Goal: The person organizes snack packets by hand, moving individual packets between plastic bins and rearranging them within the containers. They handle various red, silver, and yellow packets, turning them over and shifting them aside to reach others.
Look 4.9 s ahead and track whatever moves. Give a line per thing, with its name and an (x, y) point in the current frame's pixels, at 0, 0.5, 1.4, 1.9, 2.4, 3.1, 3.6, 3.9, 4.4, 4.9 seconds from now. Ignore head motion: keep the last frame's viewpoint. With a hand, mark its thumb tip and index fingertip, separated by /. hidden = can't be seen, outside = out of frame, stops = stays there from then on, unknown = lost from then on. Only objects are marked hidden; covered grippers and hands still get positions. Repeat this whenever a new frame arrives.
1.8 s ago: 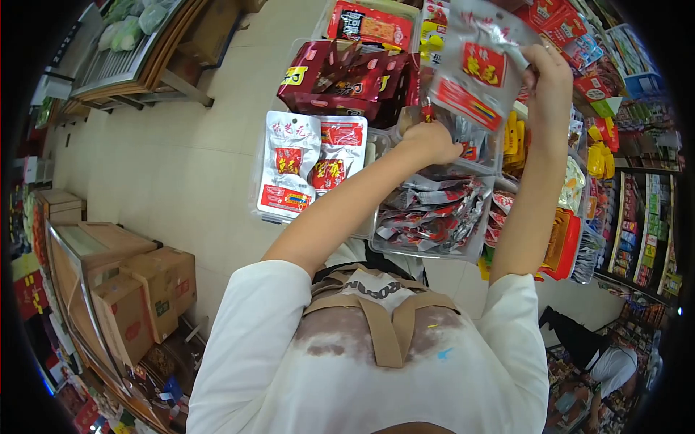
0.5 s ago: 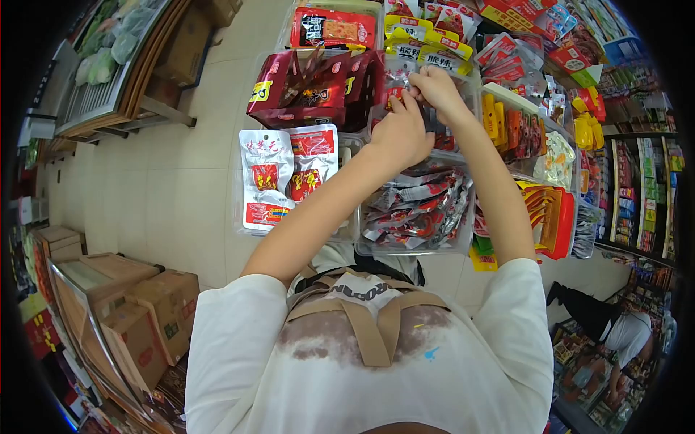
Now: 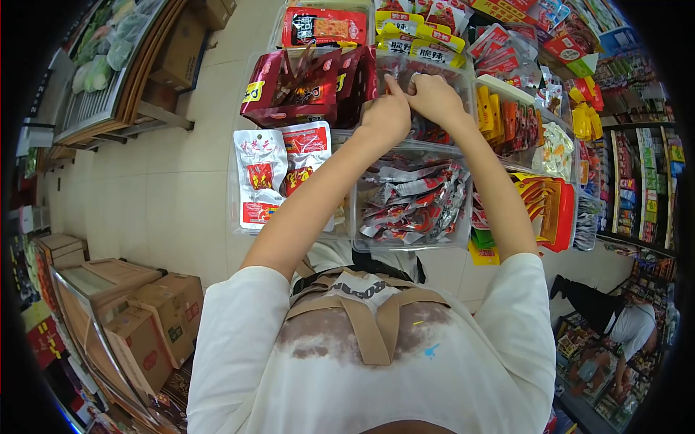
left hand: (400, 114)/(382, 79) (404, 110)/(392, 110) (408, 113)/(387, 94) (415, 117)/(391, 94) (417, 118)/(386, 96) (421, 135)/(411, 114) (422, 136)/(399, 113) (421, 136)/(399, 115) (417, 147)/(401, 124) (254, 156)/(265, 135)
right hand: (403, 95)/(414, 92) (410, 98)/(417, 100) (412, 91)/(419, 98) (421, 88)/(424, 88) (397, 78)/(396, 74) (414, 94)/(418, 90) (410, 102)/(420, 99) (410, 87)/(416, 89) (410, 73)/(420, 80) (387, 91)/(399, 101)

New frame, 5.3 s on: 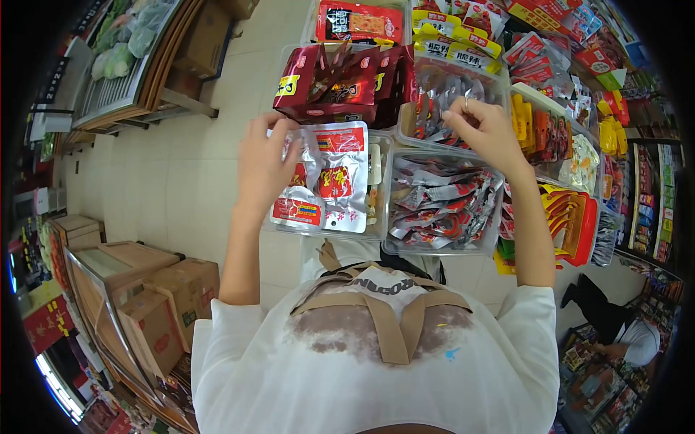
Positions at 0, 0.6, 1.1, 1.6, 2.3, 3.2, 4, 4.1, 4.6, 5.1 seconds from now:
silver snack packet with red label: (301, 178) (422, 156) (431, 94) (418, 84) hidden hidden hidden hidden hidden hidden
silver snack packet with red label: (340, 178) (340, 178) (340, 178) (340, 178) (340, 178) (340, 178) (344, 184) (346, 185) (419, 166) (473, 99)
silver snack packet with red label: hidden hidden hidden hidden hidden hidden hidden hidden (340, 182) (366, 182)
left hand: (291, 140)/(293, 125) (439, 85)/(438, 68) (442, 167)/(441, 127) (432, 173)/(427, 136) (409, 190)/(416, 169) (304, 164)/(303, 148) (320, 173)/(317, 150) (331, 182)/(328, 144) (321, 200)/(323, 173) (491, 68)/(476, 68)
right hand: (450, 116)/(456, 126) (432, 186)/(448, 194) (443, 92)/(451, 96) (415, 109)/(418, 104) (416, 116)/(419, 107) (416, 108)/(427, 108) (376, 158)/(390, 120) (374, 164)/(379, 121) (474, 167)/(474, 161) (476, 149)/(482, 137)

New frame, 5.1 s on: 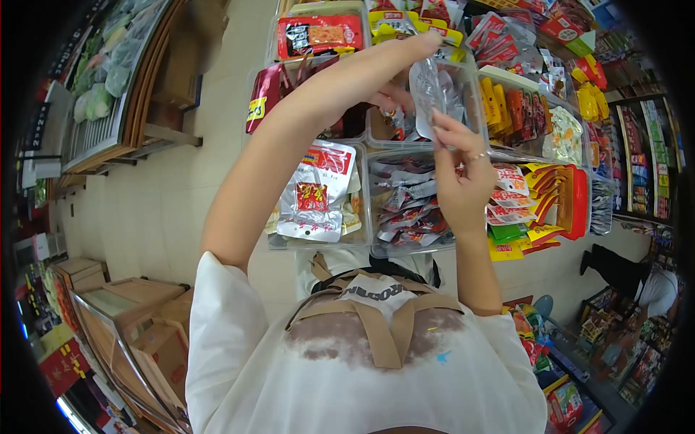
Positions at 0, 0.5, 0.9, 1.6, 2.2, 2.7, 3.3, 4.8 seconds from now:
silver snack packet with red label: (426, 92) (396, 78) (410, 79) (402, 98) hidden hidden hidden hidden
silver snack packet with red label: (315, 193) (315, 193) (315, 193) (315, 193) (315, 193) (315, 193) (315, 193) (479, 186)
left hand: (437, 57)/(428, 59) (400, 55)/(381, 37) (408, 66)/(393, 39) (396, 77)/(378, 59) (417, 90)/(401, 46) (406, 113)/(400, 103) (364, 119)/(365, 107) (441, 211)/(445, 185)
right hand: (442, 141)/(444, 128) (459, 140)/(456, 125) (418, 125)/(415, 121) (416, 129)/(414, 124) (426, 129)/(424, 122) (425, 129)/(421, 121) (451, 103)/(441, 99) (524, 175)/(517, 161)

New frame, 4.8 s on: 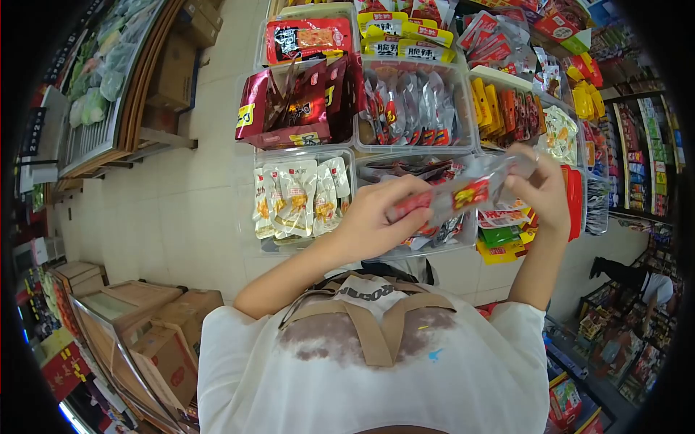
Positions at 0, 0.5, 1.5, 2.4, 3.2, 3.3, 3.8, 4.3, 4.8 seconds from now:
silver snack packet with red label: (465, 193) (459, 154) (408, 99) (385, 91) hidden hidden hidden hidden hidden
left hand: (427, 218)/(431, 192) (436, 182)/(439, 169) (390, 146)/(375, 124) (390, 172)/(391, 145) (392, 188)/(400, 172) (390, 188)/(397, 174) (393, 200)/(404, 185) (402, 170)/(396, 132) (401, 168)/(398, 132)
right hand: (513, 180)/(507, 165) (474, 183)/(478, 148) (413, 85)/(424, 64) (388, 107)/(399, 85) (381, 112)/(381, 108) (381, 124)/(383, 124) (506, 47)/(497, 36) (528, 53)/(524, 43) (546, 57)/(546, 52)

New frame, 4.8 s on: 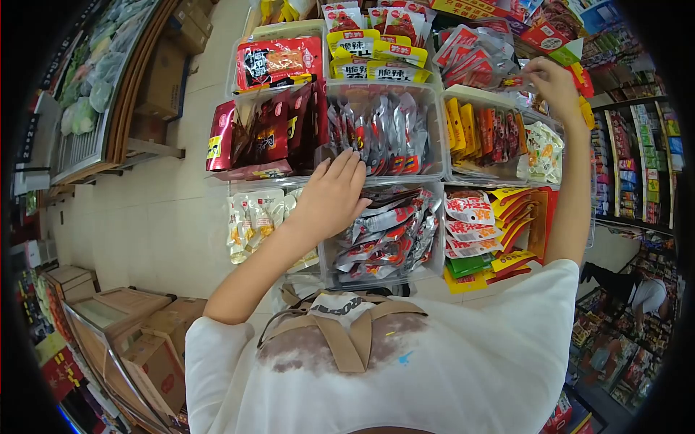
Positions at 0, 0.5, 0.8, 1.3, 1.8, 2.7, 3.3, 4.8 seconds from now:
silver snack packet with red label: (515, 82) (447, 178) (416, 147) (396, 124) (370, 125) (354, 119) hidden hidden
left hand: (364, 200)/(361, 163) (410, 166)/(404, 115) (384, 164)/(397, 158) (343, 173)/(353, 159) (333, 171)/(346, 160) (333, 171)/(343, 163) (333, 175)/(338, 167) (353, 171)/(361, 160)
right hand: (530, 74)/(529, 67) (481, 152)/(480, 142) (491, 174)/(465, 127) (416, 141)/(425, 113) (385, 128)/(387, 90) (363, 122)/(370, 115) (352, 132)/(359, 128) (491, 80)/(491, 71)

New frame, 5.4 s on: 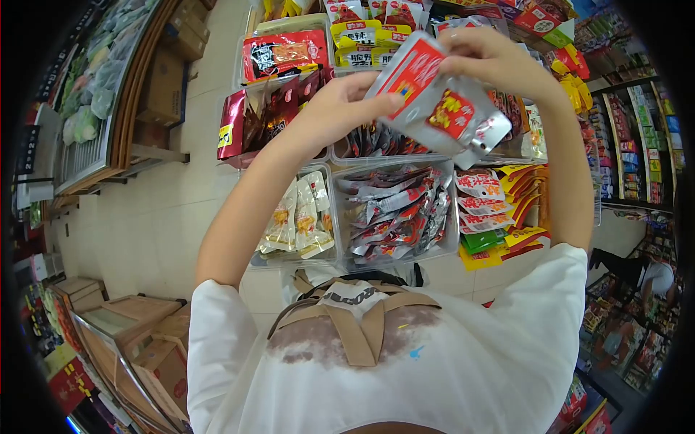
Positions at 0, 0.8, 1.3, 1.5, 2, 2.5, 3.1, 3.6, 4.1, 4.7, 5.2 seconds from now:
silver snack packet with red label: (441, 104) (443, 95) (401, 102) (404, 103) (406, 107) (401, 104) (375, 78) (379, 88) hidden hidden hidden
left hand: (402, 102)/(403, 94) (370, 148)/(377, 135) (370, 149)/(362, 141) (371, 132)/(365, 128) (363, 128)/(363, 120) (361, 127)/(358, 119) (366, 119)/(364, 114) (370, 120)/(363, 118) (358, 124)/(357, 123) (360, 160)/(367, 153) (336, 207)/(349, 195)
right hand: (441, 64)/(432, 59) (452, 63)/(450, 62) (403, 74)/(406, 82) (400, 73)/(404, 81) (401, 81)/(410, 83) (396, 76)/(401, 74) (378, 85)/(383, 80) (379, 100)/(389, 92) (379, 109)/(380, 102) (376, 115)/(383, 108) (377, 114)/(386, 114)

